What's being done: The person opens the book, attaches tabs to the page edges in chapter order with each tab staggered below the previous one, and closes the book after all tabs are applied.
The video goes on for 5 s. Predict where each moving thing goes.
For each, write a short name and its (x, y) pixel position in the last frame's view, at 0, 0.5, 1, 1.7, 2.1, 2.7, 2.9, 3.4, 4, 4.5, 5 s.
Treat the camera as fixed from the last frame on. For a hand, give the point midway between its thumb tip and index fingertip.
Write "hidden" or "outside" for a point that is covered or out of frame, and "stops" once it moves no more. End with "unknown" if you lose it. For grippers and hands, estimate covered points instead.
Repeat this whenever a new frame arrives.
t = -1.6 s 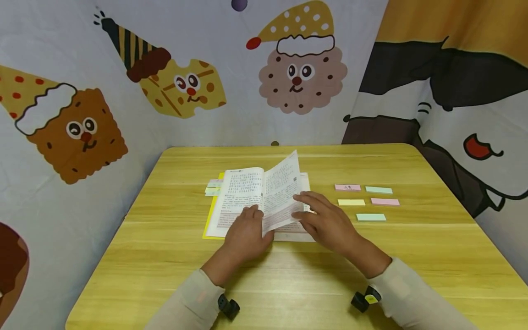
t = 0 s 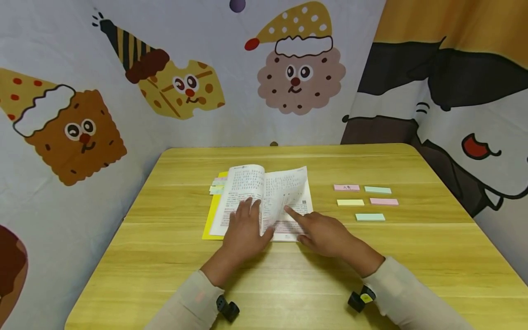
left hand: (266, 215) (267, 212) (253, 203) (263, 213) (265, 223) (268, 230) unknown
right hand: (294, 226) (293, 226) (298, 231) (299, 234) (300, 234) (315, 215) (329, 198) (340, 185) stops

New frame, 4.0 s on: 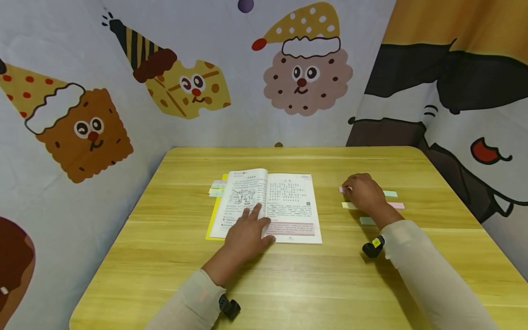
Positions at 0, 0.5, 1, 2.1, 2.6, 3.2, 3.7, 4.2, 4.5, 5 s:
right hand: (346, 189) (346, 189) (348, 189) (349, 187) (352, 183) stops

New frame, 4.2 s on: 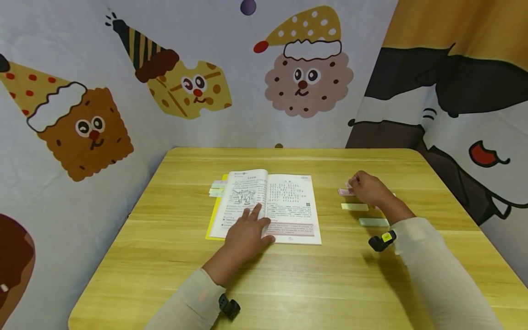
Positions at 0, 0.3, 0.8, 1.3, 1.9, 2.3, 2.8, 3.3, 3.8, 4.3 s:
right hand: (353, 181) (353, 181) (351, 181) (347, 188) stops

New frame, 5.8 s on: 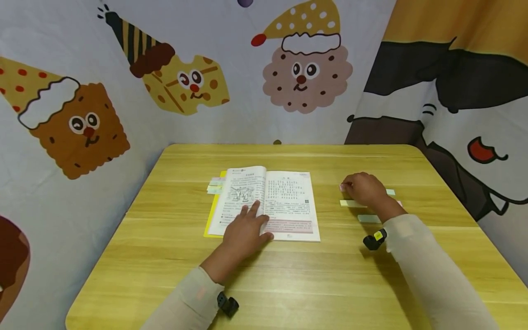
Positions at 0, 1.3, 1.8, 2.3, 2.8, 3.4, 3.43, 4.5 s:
pink sticky tab with handwriting: (344, 187) (325, 180) (318, 177) (314, 181) (314, 190) (315, 203) stops
right hand: (345, 186) (327, 182) (315, 180) (311, 181) (311, 188) (311, 201) stops

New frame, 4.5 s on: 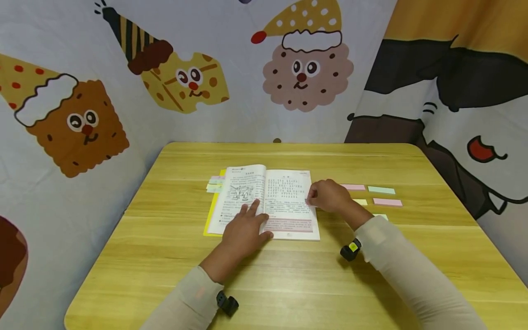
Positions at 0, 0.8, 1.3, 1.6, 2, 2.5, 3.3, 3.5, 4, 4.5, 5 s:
right hand: (310, 203) (315, 205) (315, 204) (315, 204) (313, 205) (313, 206) (311, 203) (310, 203) (311, 203) (310, 206) (312, 215)

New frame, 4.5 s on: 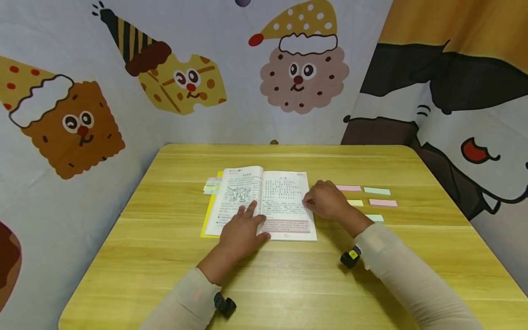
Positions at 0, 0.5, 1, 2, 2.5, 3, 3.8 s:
yellow-covered book: (261, 204) (261, 204) (259, 205) (264, 200) (283, 197) (285, 201) (286, 205)
left hand: (268, 228) (268, 227) (261, 231) (235, 221) (274, 223) (296, 237) unknown
right hand: (307, 207) (309, 216) (311, 225) (308, 245) stops

